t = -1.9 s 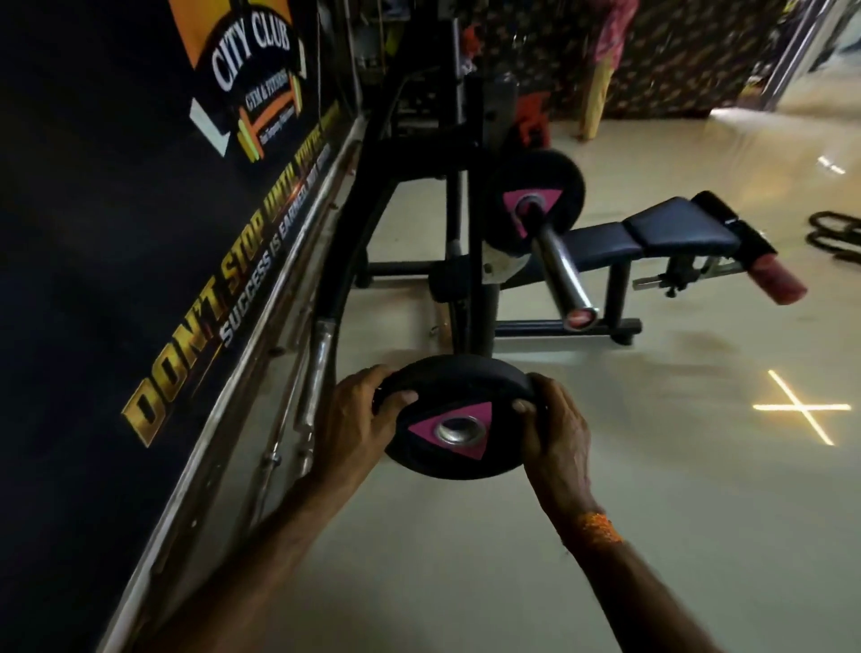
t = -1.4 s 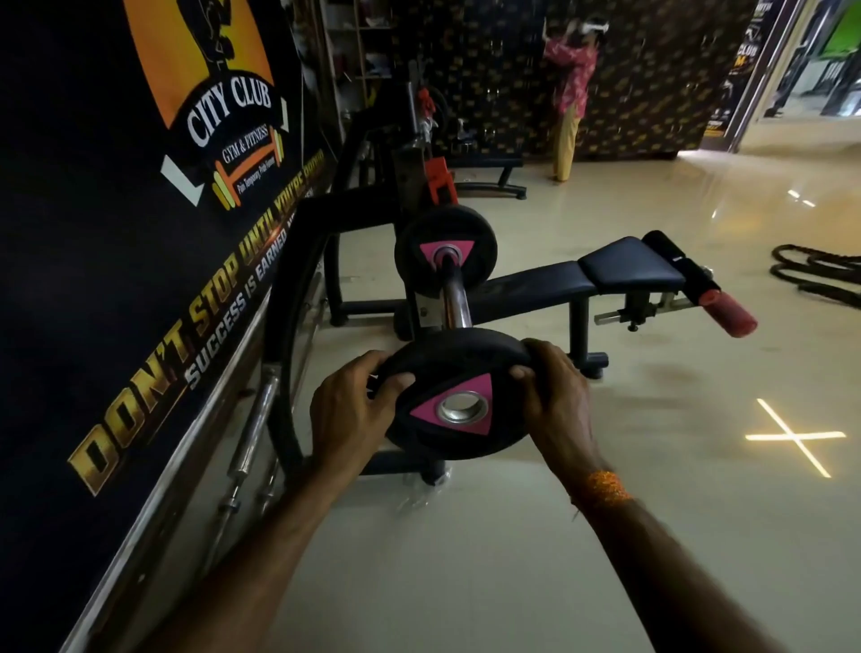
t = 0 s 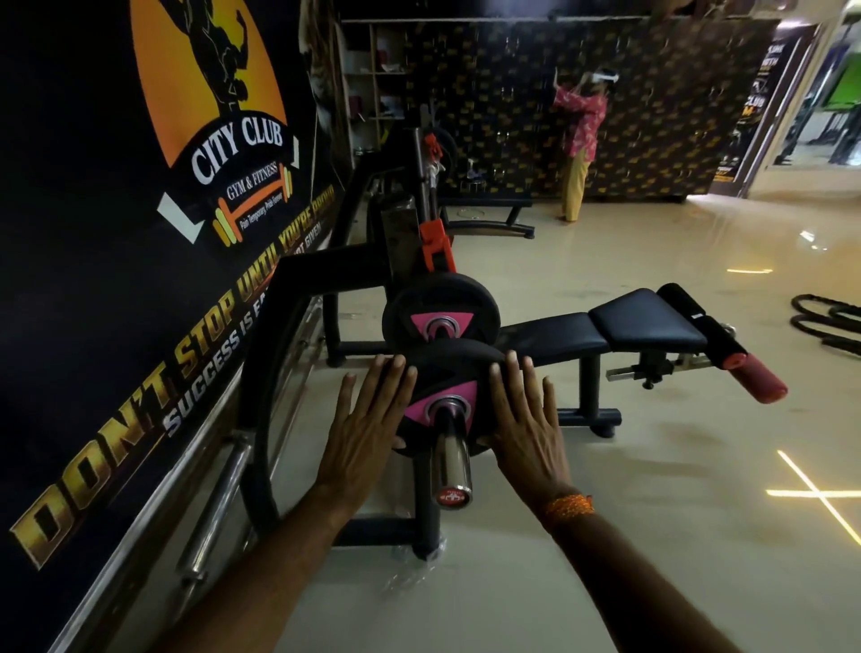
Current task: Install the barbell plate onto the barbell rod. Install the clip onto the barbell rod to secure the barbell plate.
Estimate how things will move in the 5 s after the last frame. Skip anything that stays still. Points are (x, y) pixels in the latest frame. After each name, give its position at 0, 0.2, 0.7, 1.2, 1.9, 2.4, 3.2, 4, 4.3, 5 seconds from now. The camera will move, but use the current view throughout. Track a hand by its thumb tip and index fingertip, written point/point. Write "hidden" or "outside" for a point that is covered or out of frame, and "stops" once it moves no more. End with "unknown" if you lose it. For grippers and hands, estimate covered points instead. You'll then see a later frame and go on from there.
black weight plate with pink triangle: (447, 399) (446, 371) (444, 337) (441, 330) stops
red barbell collar clip: (436, 246) (436, 246) (436, 246) (436, 246) (439, 244) (468, 213) (460, 356) (453, 515) (452, 483) (444, 361)
left hand: (406, 448)/(400, 368) (407, 415)/(402, 343) (406, 364)/(405, 304) (419, 319)/(406, 286) (462, 253)/(434, 261) (481, 214)/(460, 227) (437, 365)/(446, 337) (435, 525)/(425, 475) (431, 493)/(422, 449) (436, 364)/(434, 370)
right hand: (488, 431)/(502, 366) (478, 403)/(494, 339) (468, 359)/(484, 300) (471, 293)/(477, 275) (464, 290)/(469, 273) (468, 294)/(474, 278) (499, 351)/(476, 338) (483, 528)/(480, 492) (480, 496)/(476, 457) (463, 375)/(463, 375)

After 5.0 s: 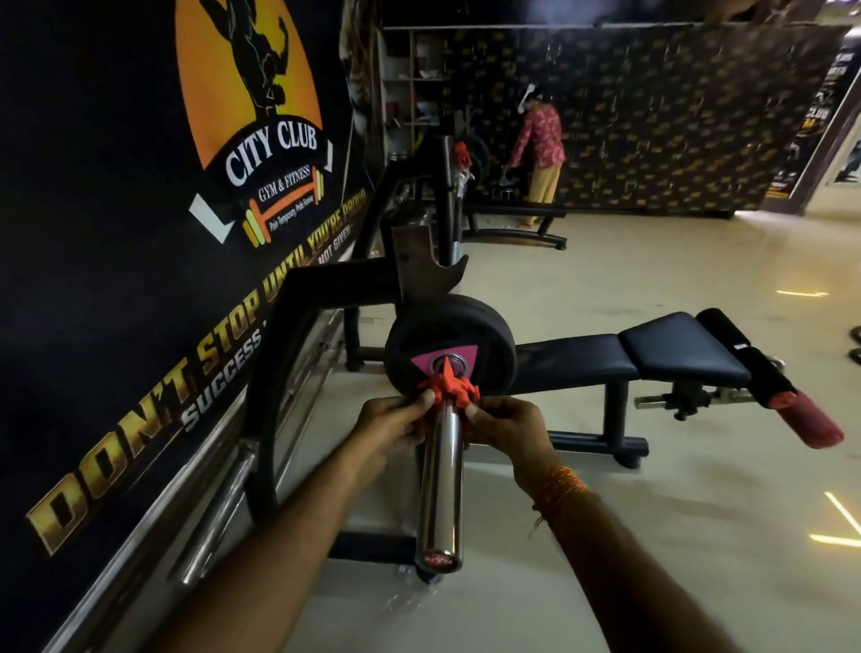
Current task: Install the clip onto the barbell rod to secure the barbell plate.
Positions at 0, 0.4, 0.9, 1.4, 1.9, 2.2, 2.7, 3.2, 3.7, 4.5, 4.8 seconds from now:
red barbell collar clip: (448, 392) (451, 374) (454, 372) (459, 371) (458, 373) (457, 371) (443, 368) (443, 368) hidden hidden hidden
left hand: (436, 398)/(436, 402) (436, 374)/(437, 383) (435, 373)/(434, 378) (437, 372)/(438, 378) (440, 373)/(438, 379) (431, 361)/(427, 363) (555, 399)/(525, 353) (830, 476)/(778, 425) outside outside outside
right hand: (466, 412)/(466, 411) (444, 343)/(445, 369) (445, 338)/(453, 361) (475, 348)/(465, 370) (480, 365)/(474, 378) (489, 361)/(477, 373) (611, 411)/(611, 385) outside outside outside outside

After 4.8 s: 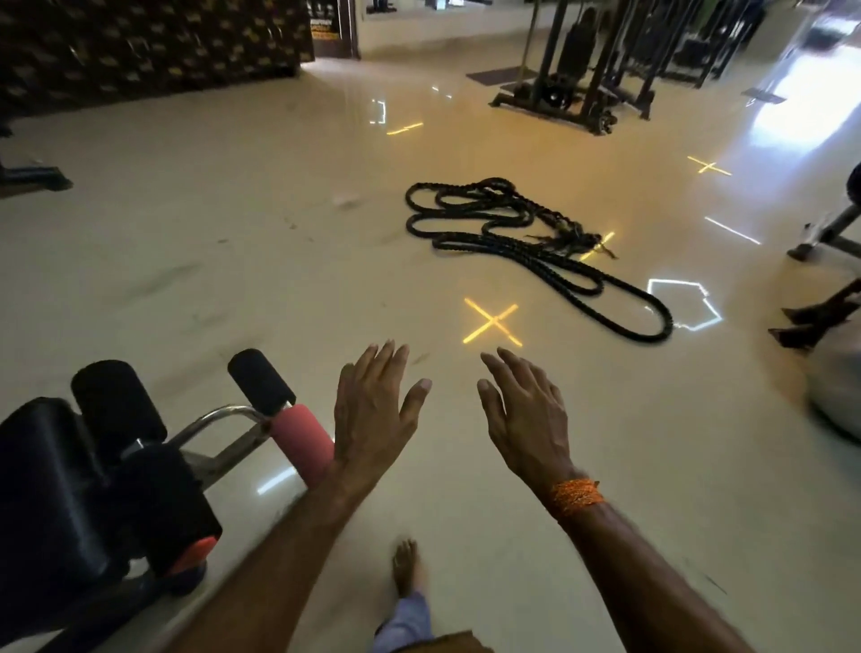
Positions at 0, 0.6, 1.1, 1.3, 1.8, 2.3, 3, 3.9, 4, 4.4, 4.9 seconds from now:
left hand: (424, 379)/(401, 350) (353, 197)/(331, 196) (233, 151)/(210, 155) (171, 130)/(149, 142) outside outside outside outside outside outside unknown
right hand: (484, 385)/(488, 360) (391, 189)/(391, 183) (262, 138)/(256, 137) (200, 116)/(193, 118) (14, 98)/(4, 106) outside outside outside outside outside outside

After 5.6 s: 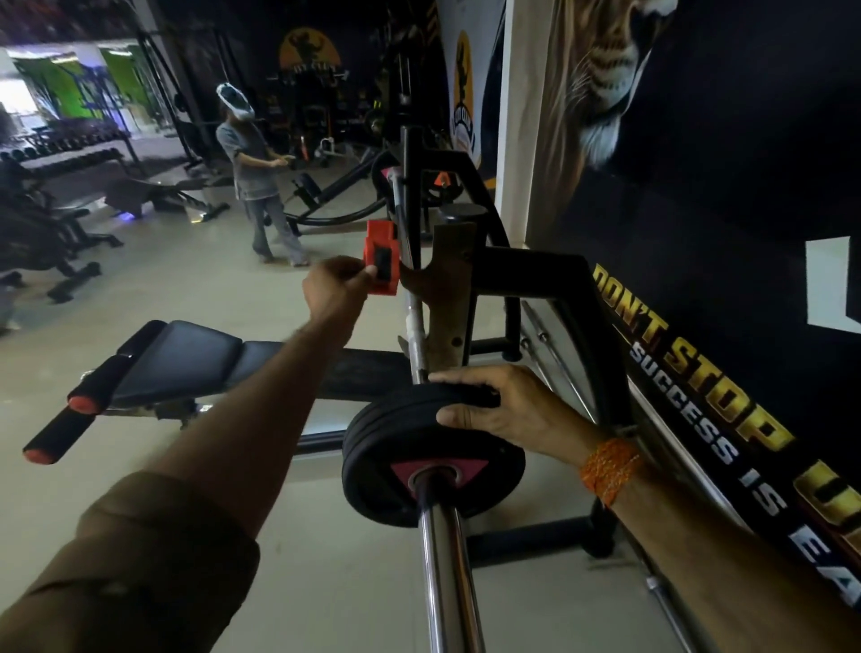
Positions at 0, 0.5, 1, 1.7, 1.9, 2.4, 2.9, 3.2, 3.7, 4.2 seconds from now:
red barbell collar clip: (382, 257) (375, 339) outside outside outside (452, 629) (434, 497) (435, 482) (441, 475) (442, 474)
left hand: (372, 272)/(368, 269) (318, 383)/(340, 374) outside outside outside outside (413, 541)/(428, 550) (413, 512)/(424, 523) (416, 510)/(419, 524) (417, 507)/(423, 517)
right hand: (438, 416)/(432, 371) (446, 393)/(437, 354) outside outside outside outside/(509, 649) (458, 524)/(461, 525) (404, 474)/(452, 467) (443, 463)/(473, 465) (466, 470)/(472, 483)

